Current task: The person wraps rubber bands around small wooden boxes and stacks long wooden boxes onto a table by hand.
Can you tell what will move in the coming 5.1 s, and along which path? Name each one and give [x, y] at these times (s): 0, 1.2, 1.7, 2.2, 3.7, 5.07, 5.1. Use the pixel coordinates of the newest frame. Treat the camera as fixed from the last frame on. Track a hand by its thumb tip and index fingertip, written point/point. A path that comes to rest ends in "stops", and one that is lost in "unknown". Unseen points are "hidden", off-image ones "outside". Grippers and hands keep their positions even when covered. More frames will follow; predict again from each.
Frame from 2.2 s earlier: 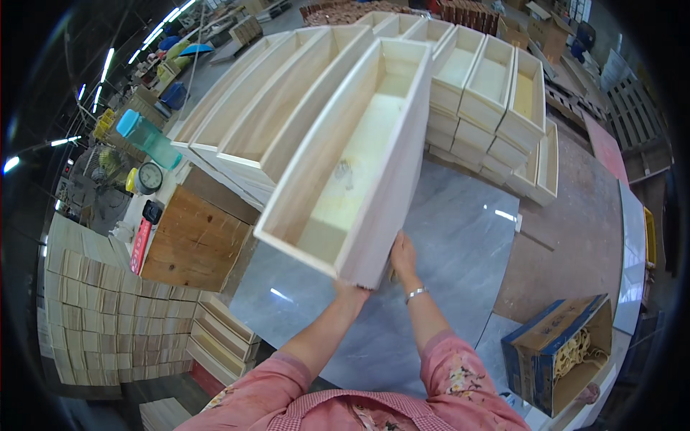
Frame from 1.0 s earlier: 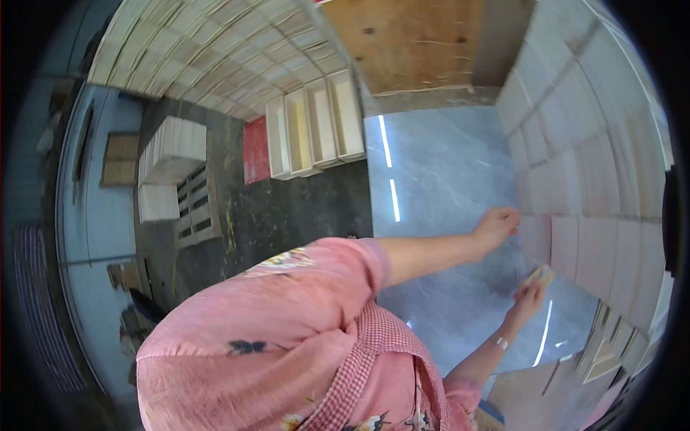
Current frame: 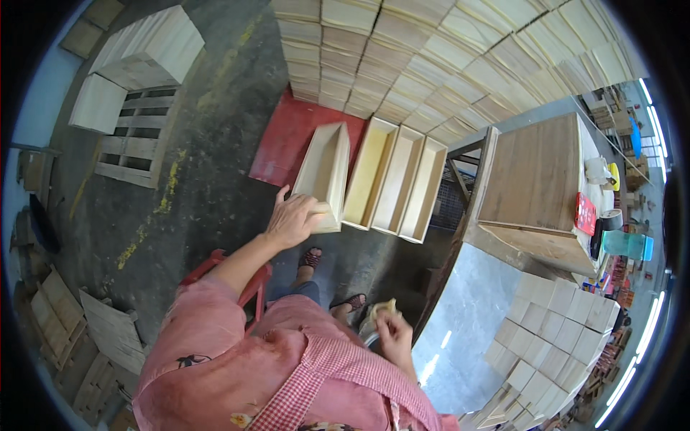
long pale wooden box: [321, 178] [282, 310] [369, 386] [377, 360] [445, 360] [449, 345] [449, 345]
long wooden box with yellow bottom: [370, 172] [370, 172] [370, 172] [370, 172] [370, 172] [354, 190] [344, 201]
bunch of tan rubber bands: [377, 316] hidden [416, 368] [425, 345] outside hidden hidden
left hand: [319, 215]/[309, 213] [211, 264]/[225, 256] [373, 403]/[409, 367] [375, 378]/[419, 331] [404, 364]/[426, 352] [334, 218]/[336, 214] [335, 219]/[330, 214]
right hand: [374, 324]/[375, 318] [418, 353]/[421, 349] [374, 387]/[383, 379] [429, 352]/[423, 352] outside [409, 352]/[416, 345] [399, 346]/[409, 336]

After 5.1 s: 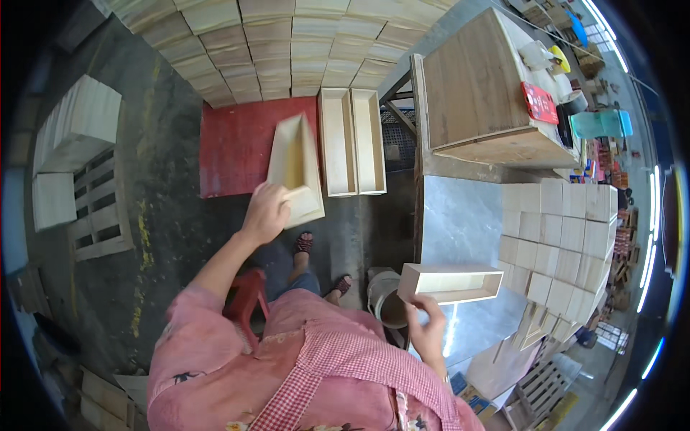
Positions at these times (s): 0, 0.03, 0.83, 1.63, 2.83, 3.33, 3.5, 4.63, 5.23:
long wooden box with yellow bottom: [295, 169] [288, 183] [325, 325] [317, 355] [445, 372] [484, 305] [480, 298] [477, 291] [473, 294]
bunch of tan rubber bands: hidden hidden [334, 314] [418, 349] [455, 406] [471, 418] [464, 421] hidden hidden
left hand: [286, 203]/[286, 199] [285, 204]/[279, 201] [326, 281]/[306, 294] [307, 385]/[281, 364] [408, 371]/[455, 336] [427, 305]/[452, 287] [413, 302]/[449, 272] [413, 289]/[402, 277] [405, 297]/[405, 281]
right hand: [409, 308]/[413, 299] [395, 305]/[401, 292] [340, 345]/[360, 336] [383, 360]/[392, 343] [452, 400]/[445, 398] [482, 429]/[479, 426] [472, 426]/[467, 426] [484, 293]/[486, 288] [473, 305]/[475, 302]

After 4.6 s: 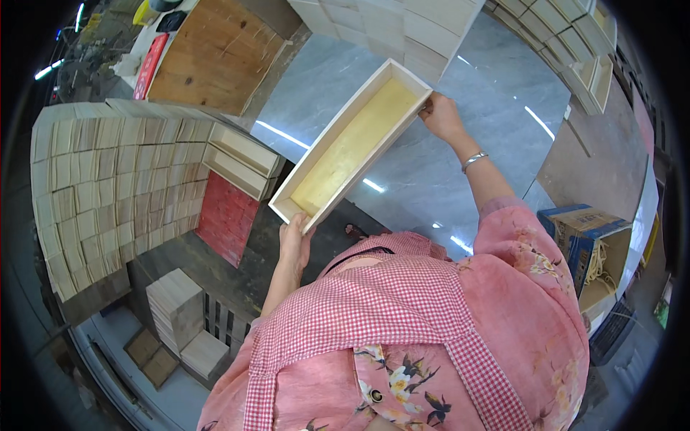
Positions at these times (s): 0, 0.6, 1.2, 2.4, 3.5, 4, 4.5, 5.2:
long pale wooden box: [235, 172] [235, 172] [234, 178] [293, 299] [266, 340] [262, 335] [278, 395] [264, 229]
bunch of tan rubber bands: hidden hidden hidden hidden [220, 332] [241, 306] [438, 252] [611, 234]
left hand: [300, 215]/[301, 210] [294, 230]/[303, 211] [270, 205]/[266, 203] [247, 283]/[253, 290] [224, 339]/[212, 339] [248, 326]/[215, 279] [320, 365]/[306, 344] [268, 270]/[222, 263]
right hand: [422, 112]/[420, 104] [441, 132]/[444, 124] [386, 288]/[395, 284] [270, 332]/[274, 320] [240, 350]/[238, 331] [249, 317]/[251, 311] [459, 259]/[465, 267] [620, 246]/[620, 246]

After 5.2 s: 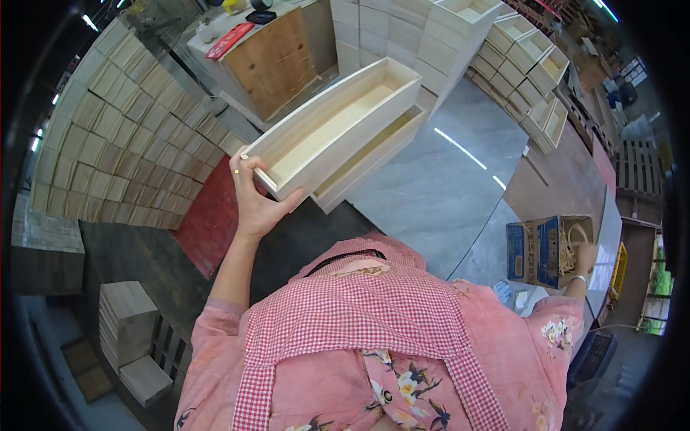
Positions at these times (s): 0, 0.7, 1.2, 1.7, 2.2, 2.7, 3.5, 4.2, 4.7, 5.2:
long pale wooden box: [332, 127] [355, 133] [358, 133] [368, 135] stops
long pale wooden box: [233, 145] [233, 145] [233, 145] [233, 145] [245, 158] [251, 239] [254, 256] [226, 285] [223, 270] [230, 274]
bunch of tan rubber bands: hidden hidden hidden hidden hidden [254, 243] [226, 235] [198, 225] [202, 258] [289, 213]
left hand: [298, 194]/[264, 168] [316, 206]/[286, 181] [321, 199]/[308, 192] [289, 208]/[283, 194] [280, 193]/[281, 192] [238, 236]/[245, 234] [222, 227]/[227, 235] [210, 272]/[203, 272] [212, 282]/[185, 247] [207, 302]/[183, 250]
right hand: [586, 242]/[587, 245] [451, 139]/[454, 123] [424, 121]/[423, 113] [457, 167]/[460, 176] [394, 269]/[400, 268] [264, 242]/[264, 219] [273, 286]/[284, 285] [217, 281]/[213, 262] [207, 264]/[205, 255] [258, 218]/[269, 225]

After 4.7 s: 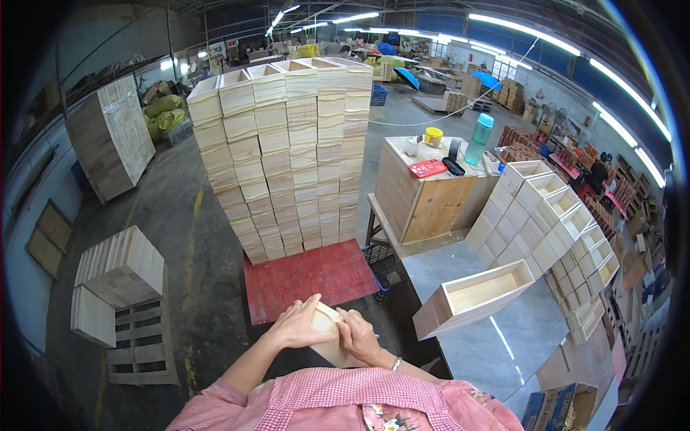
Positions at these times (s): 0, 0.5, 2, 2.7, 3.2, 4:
long pale wooden box: [332, 336] [340, 343] [503, 276] [501, 277] [495, 276] [500, 272]
bunch of tan rubber bands: [336, 317] [402, 325] [572, 397] hidden hidden hidden
left hand: [331, 340]/[313, 297] [316, 352]/[322, 299] [452, 315]/[448, 268] [446, 320]/[436, 298] [437, 320]/[431, 291] [428, 332]/[419, 317]
right hand: [338, 324]/[340, 316] [376, 315]/[376, 325] [580, 389]/[582, 392] [523, 290]/[525, 285] [518, 290]/[519, 281] [593, 290]/[601, 285]

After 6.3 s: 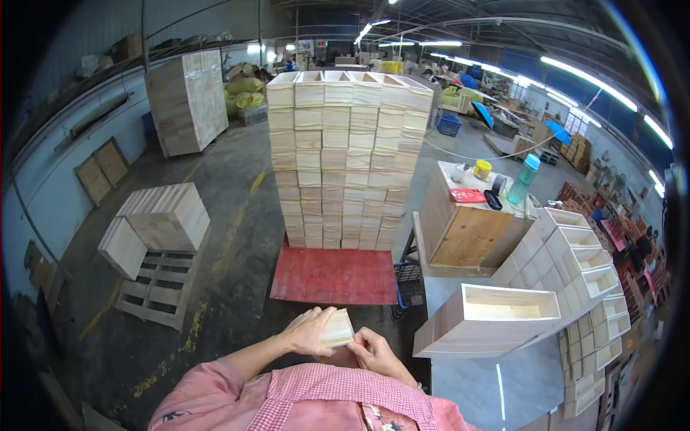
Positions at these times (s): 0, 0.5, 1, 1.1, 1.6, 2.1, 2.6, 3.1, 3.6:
long wooden box with yellow bottom: [337, 334] [348, 335] [311, 275] [295, 264] [294, 327] [321, 340] [319, 332] [345, 236] [523, 277]
bunch of tan rubber bands: [341, 338] [328, 345] [324, 332] [324, 329] [320, 315] [345, 322] [399, 388] outside outside
left hand: [329, 352]/[332, 312] [337, 302]/[327, 305] [292, 253]/[289, 263] [293, 258]/[284, 259] [304, 323]/[307, 302] [329, 339]/[332, 307] [304, 326]/[336, 294] [269, 222]/[272, 201] [459, 292]/[451, 238]
right hand: [348, 345]/[356, 347] [344, 359]/[355, 367] [382, 376]/[383, 375] [381, 369]/[384, 363] [305, 331]/[309, 325] [345, 323]/[347, 328] [418, 390]/[416, 396] outside unknown

